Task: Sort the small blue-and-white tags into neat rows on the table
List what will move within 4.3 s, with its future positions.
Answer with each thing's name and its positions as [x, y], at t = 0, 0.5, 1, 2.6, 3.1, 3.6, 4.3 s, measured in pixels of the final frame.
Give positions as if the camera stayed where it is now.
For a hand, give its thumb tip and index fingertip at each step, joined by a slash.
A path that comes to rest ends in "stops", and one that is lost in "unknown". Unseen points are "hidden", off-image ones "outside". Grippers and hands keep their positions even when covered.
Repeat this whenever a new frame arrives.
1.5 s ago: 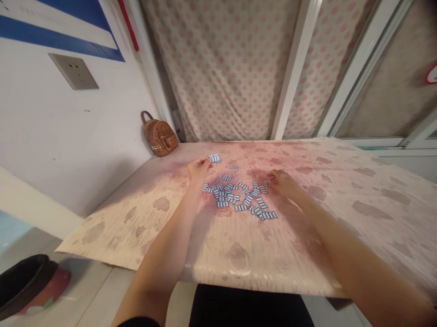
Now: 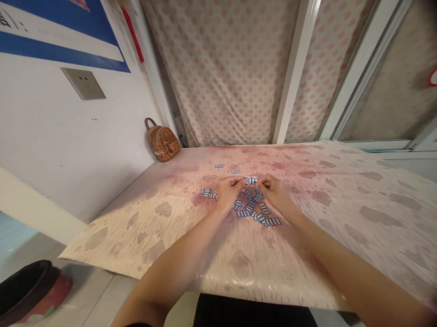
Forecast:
small stack of blue-and-white tags: [251, 181] [251, 181] [251, 182] [219, 168] stops
blue-and-white striped tag: hidden hidden hidden hidden [266, 192] [266, 192] [261, 180]
left hand: [246, 180]/[248, 180] [248, 181]/[249, 181] [250, 181]/[249, 182] [217, 171]/[212, 170] [218, 168]/[216, 170] [235, 174]/[232, 173] [236, 180]/[236, 179]

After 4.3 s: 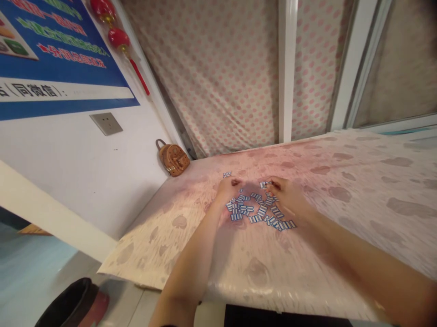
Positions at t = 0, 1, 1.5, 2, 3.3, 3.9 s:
small stack of blue-and-white tags: hidden [247, 179] [253, 179] [257, 180] [259, 183] [239, 176]
blue-and-white striped tag: [265, 184] [267, 179] [271, 176] [261, 178] hidden hidden
left hand: [245, 186]/[245, 186] [245, 181]/[246, 180] [251, 179]/[251, 179] [255, 180]/[257, 181] [259, 181]/[261, 182] [239, 172]/[240, 176]
right hand: [269, 187]/[266, 190] [271, 180]/[273, 184] [274, 176]/[278, 185] [264, 182]/[272, 186] [266, 182]/[270, 188] [269, 202]/[263, 197]

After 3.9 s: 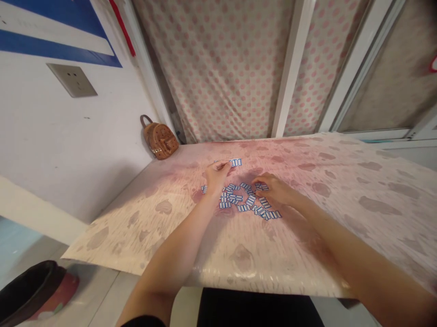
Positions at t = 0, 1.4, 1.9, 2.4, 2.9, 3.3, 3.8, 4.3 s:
small stack of blue-and-white tags: [236, 163] [235, 163] [238, 166] [253, 172] [255, 172] [255, 172] [244, 168] [239, 165]
blue-and-white striped tag: hidden [250, 191] [258, 173] [259, 171] hidden hidden hidden hidden
left hand: [234, 160]/[233, 164] [231, 162]/[232, 163] [234, 165]/[236, 166] [251, 171]/[252, 173] [253, 172]/[254, 173] [254, 172]/[254, 173] [242, 167]/[242, 168] [237, 163]/[236, 166]
right hand: [257, 192]/[252, 187] [251, 195]/[247, 189] [261, 173]/[260, 178] [259, 172]/[264, 179] [258, 173]/[263, 180] [258, 173]/[264, 173] [261, 184]/[261, 186] [261, 193]/[261, 194]

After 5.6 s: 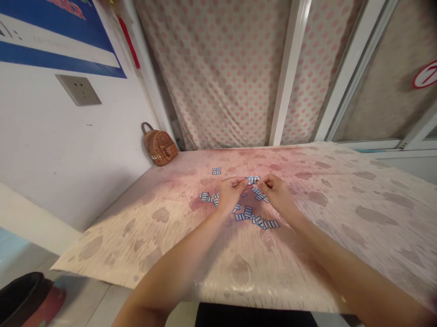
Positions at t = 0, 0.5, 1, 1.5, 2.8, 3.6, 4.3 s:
small stack of blue-and-white tags: [253, 180] [250, 179] [236, 172] [238, 173] [243, 177] [253, 179] [251, 179]
blue-and-white striped tag: hidden hidden [270, 197] [270, 197] [257, 178] [257, 178] hidden
left hand: [250, 179]/[251, 181] [247, 178]/[248, 180] [234, 170]/[233, 173] [235, 172]/[235, 174] [239, 176]/[241, 178] [251, 179]/[252, 180] [248, 178]/[248, 180]
right hand: [258, 181]/[262, 187] [260, 180]/[264, 185] [269, 201]/[269, 196] [267, 201]/[272, 196] [258, 179]/[265, 182] [257, 181]/[262, 187] [262, 178]/[262, 185]

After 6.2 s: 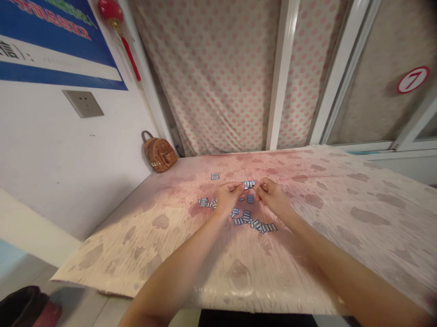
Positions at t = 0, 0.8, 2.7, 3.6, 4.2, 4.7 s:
small stack of blue-and-white tags: [249, 184] [250, 185] [224, 173] stops
small bunch of blue-and-white tags: hidden hidden [228, 198] [229, 198] [238, 191] [244, 186]
left hand: [248, 184]/[248, 186] [248, 185]/[248, 187] [217, 169]/[216, 169] [229, 202]/[226, 199] [238, 190]/[234, 193] [238, 188]/[233, 190]
right hand: [255, 187]/[258, 191] [255, 185]/[257, 188] [257, 187]/[254, 187] [262, 187]/[259, 187] [242, 192]/[243, 195] [253, 187]/[249, 191]

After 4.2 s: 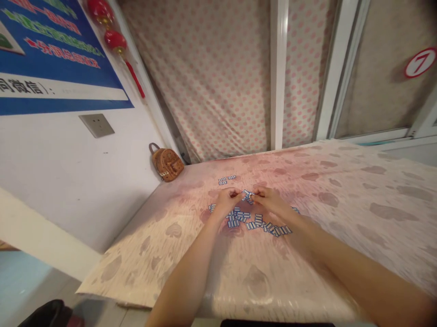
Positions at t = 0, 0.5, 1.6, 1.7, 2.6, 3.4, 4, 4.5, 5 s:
left hand: [247, 194]/[244, 197] [247, 191]/[242, 194] [253, 194]/[248, 188] [254, 194]/[249, 193] stops
right hand: [251, 196]/[252, 198] [262, 189]/[259, 194] [255, 190]/[257, 195] [258, 188]/[260, 193] [257, 190]/[259, 193] [259, 191]/[255, 182] [259, 193]/[254, 184] stops

